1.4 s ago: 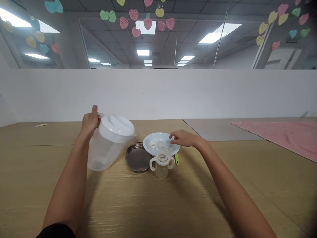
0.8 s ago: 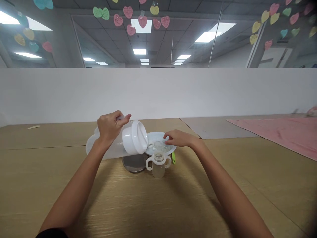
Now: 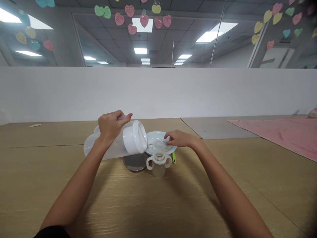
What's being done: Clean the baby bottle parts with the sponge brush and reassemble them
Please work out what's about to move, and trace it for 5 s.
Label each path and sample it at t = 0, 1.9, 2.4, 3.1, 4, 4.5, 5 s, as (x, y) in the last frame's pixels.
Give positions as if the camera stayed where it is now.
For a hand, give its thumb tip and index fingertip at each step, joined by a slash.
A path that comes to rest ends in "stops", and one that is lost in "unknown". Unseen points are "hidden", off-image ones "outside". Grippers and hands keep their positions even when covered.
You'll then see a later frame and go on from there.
translucent pitcher with white lid: (117, 141) (102, 142) stops
yellow sponge brush with green handle: (174, 155) (174, 155) (174, 155) (174, 155) (174, 155) (174, 155) (182, 153)
left hand: (130, 114)/(121, 122) (57, 103)/(53, 102) (163, 141)/(162, 137) (159, 147)/(157, 149) (158, 151)/(155, 154) (158, 151)/(155, 155) (159, 150)/(153, 155)
right hand: (167, 144)/(165, 140) (183, 140)/(179, 140) (175, 154)/(178, 154) (177, 152)/(180, 152) (180, 146)/(183, 147) (172, 155)/(178, 154) (181, 153)/(183, 153)

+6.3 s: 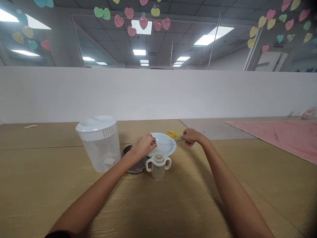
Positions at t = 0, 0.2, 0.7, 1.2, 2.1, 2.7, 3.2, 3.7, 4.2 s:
yellow sponge brush with green handle: (179, 137) (178, 136) (165, 128) (165, 126) (167, 128) (166, 133) (163, 142) (164, 137) (165, 142)
clear straw with white weight: (155, 145) (154, 141) (156, 136) (152, 134) (150, 129) (152, 128) (152, 127) (152, 127) (144, 132)
left hand: (156, 144)/(155, 146) (152, 141)/(156, 139) (158, 135)/(154, 133) (155, 130)/(154, 130) (153, 127)/(150, 124) (153, 126)/(151, 123) (155, 127)/(156, 122) (155, 127)/(155, 122) (144, 130)/(148, 128)
right hand: (183, 141)/(185, 141) (183, 140)/(185, 140) (175, 134)/(176, 133) (177, 132)/(176, 133) (179, 133)/(179, 133) (179, 136)/(179, 138) (174, 142)/(174, 145) (176, 139)/(175, 142) (179, 142)/(178, 144)

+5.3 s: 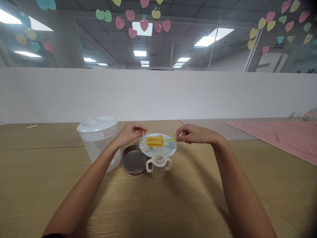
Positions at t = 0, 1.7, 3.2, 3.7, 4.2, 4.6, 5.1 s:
yellow sponge brush with green handle: (166, 140) (168, 139) (169, 137) (171, 137) (170, 133) (165, 133) (162, 131)
clear straw with white weight: (143, 136) hidden hidden hidden (131, 159) stops
clear bottle cap: (158, 150) (158, 150) (158, 150) (155, 146) (151, 132) (146, 132) (144, 130)
right hand: (179, 140)/(179, 144) (179, 139)/(181, 142) (181, 138)/(182, 141) (182, 137)/(183, 140) (181, 134)/(182, 137) (177, 134)/(178, 138) (177, 132)/(177, 136)

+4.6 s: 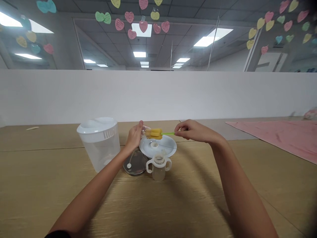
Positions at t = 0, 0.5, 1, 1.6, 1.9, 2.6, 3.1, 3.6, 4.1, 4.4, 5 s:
yellow sponge brush with green handle: (165, 134) (162, 132) (164, 126) (163, 130) (163, 133) (165, 127) stops
clear bottle cap: (146, 132) (143, 131) (150, 123) (150, 130) (150, 134) (132, 146) hidden hidden hidden hidden (129, 152)
left hand: (141, 121)/(148, 130) (139, 118)/(146, 128) (149, 122)/(149, 116) (155, 130)/(157, 126) (155, 132)/(156, 131) (130, 147)/(131, 149) (130, 158)/(131, 158) (130, 156)/(135, 155) (133, 155)/(131, 154) (134, 148)/(134, 148) (156, 147)/(159, 143)
right hand: (176, 134)/(177, 138) (176, 132)/(177, 136) (178, 129)/(177, 133) (177, 131)/(176, 135) (177, 133)/(176, 137) (176, 128)/(177, 133) stops

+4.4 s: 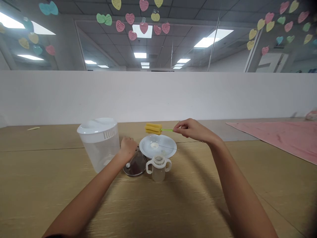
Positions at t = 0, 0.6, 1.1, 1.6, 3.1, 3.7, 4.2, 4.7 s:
clear silicone nipple: hidden (156, 146) (157, 148) (158, 150) (149, 127) (142, 125) (135, 148) hidden
left hand: (134, 148)/(134, 149) (156, 148)/(159, 143) (156, 153)/(164, 147) (158, 154)/(163, 152) (152, 128)/(149, 129) (146, 130)/(142, 122) (130, 149)/(135, 147) (132, 162)/(132, 160)

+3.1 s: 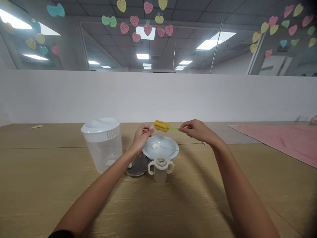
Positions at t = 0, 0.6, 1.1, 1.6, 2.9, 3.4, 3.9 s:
clear straw with white weight: (131, 163) (131, 163) (131, 163) (131, 163) (135, 164) (138, 163) (140, 163)
clear silicone nipple: (151, 128) (144, 126) (137, 148) hidden hidden hidden hidden
left hand: (154, 129)/(151, 130) (148, 131)/(145, 123) (132, 149)/(137, 147) (133, 162)/(134, 160) (132, 164)/(134, 161) (135, 168)/(134, 160) (135, 159)/(135, 156)

